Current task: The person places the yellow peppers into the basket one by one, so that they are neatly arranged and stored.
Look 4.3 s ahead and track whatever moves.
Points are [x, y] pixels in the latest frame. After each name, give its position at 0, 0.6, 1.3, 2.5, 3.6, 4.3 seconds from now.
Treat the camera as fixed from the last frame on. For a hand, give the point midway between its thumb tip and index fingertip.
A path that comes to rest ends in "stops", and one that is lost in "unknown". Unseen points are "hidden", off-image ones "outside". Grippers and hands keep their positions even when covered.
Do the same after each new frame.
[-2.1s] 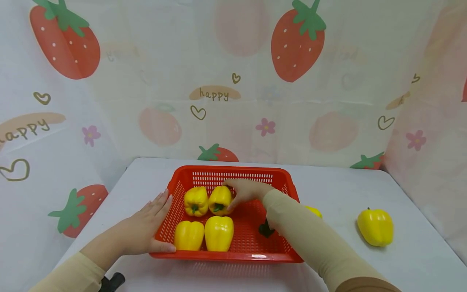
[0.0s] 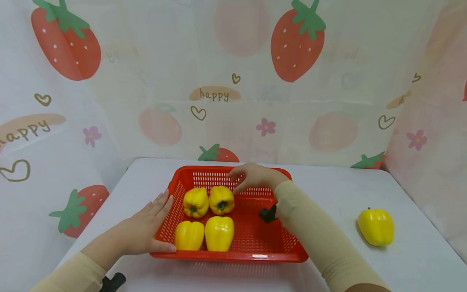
yellow bell pepper: [314, 217] [314, 217] [314, 217] [314, 217] [314, 217] [319, 225]
right hand: [228, 183] [241, 175] [266, 169] [306, 180] [297, 205] [302, 210]

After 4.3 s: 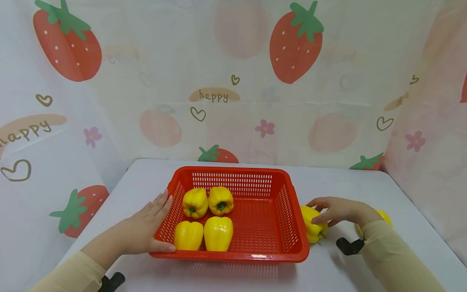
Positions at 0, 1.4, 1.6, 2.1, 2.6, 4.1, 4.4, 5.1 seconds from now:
yellow bell pepper: [314, 224] [313, 223] [313, 223] [315, 227] [314, 227] [324, 200] [321, 190] [297, 178]
right hand: [300, 210] [305, 209] [304, 209] [304, 211] [304, 213] [319, 189] [317, 181] [294, 170]

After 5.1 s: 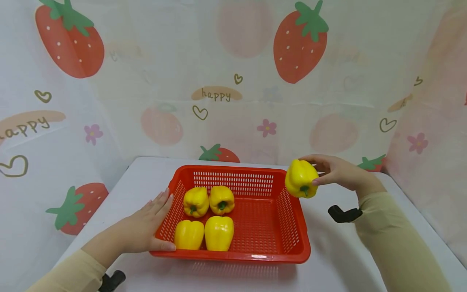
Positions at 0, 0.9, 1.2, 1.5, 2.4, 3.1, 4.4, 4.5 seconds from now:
yellow bell pepper: [301, 179] [269, 176] [257, 180] [252, 181] [248, 194] [247, 200] stops
right hand: [296, 170] [264, 168] [253, 171] [248, 174] [243, 185] [242, 191] stops

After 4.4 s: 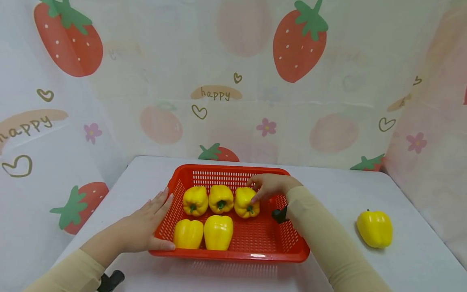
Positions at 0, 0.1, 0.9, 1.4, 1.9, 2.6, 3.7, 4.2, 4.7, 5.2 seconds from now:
right hand: [244, 192] [244, 192] [248, 180] [264, 169] [284, 166] [311, 178] [357, 200] [364, 210] [364, 210] [358, 211]

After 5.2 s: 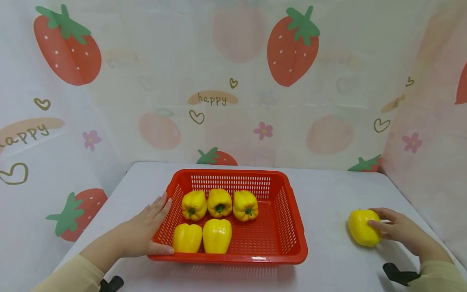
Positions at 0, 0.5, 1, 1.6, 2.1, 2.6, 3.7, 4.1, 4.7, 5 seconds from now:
yellow bell pepper: [364, 228] [361, 227] [359, 227] [358, 226] [353, 208] [332, 192] [273, 189] [257, 194] [242, 206] [242, 210]
right hand: [355, 212] [354, 218] [350, 219] [349, 217] [344, 201] [326, 186] [270, 183] [255, 189] [241, 198] [240, 203]

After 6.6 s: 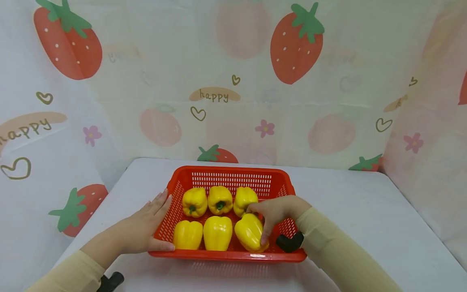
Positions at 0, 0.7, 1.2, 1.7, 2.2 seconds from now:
right hand: [249, 224] [248, 224] [249, 224] [248, 223] [250, 212]

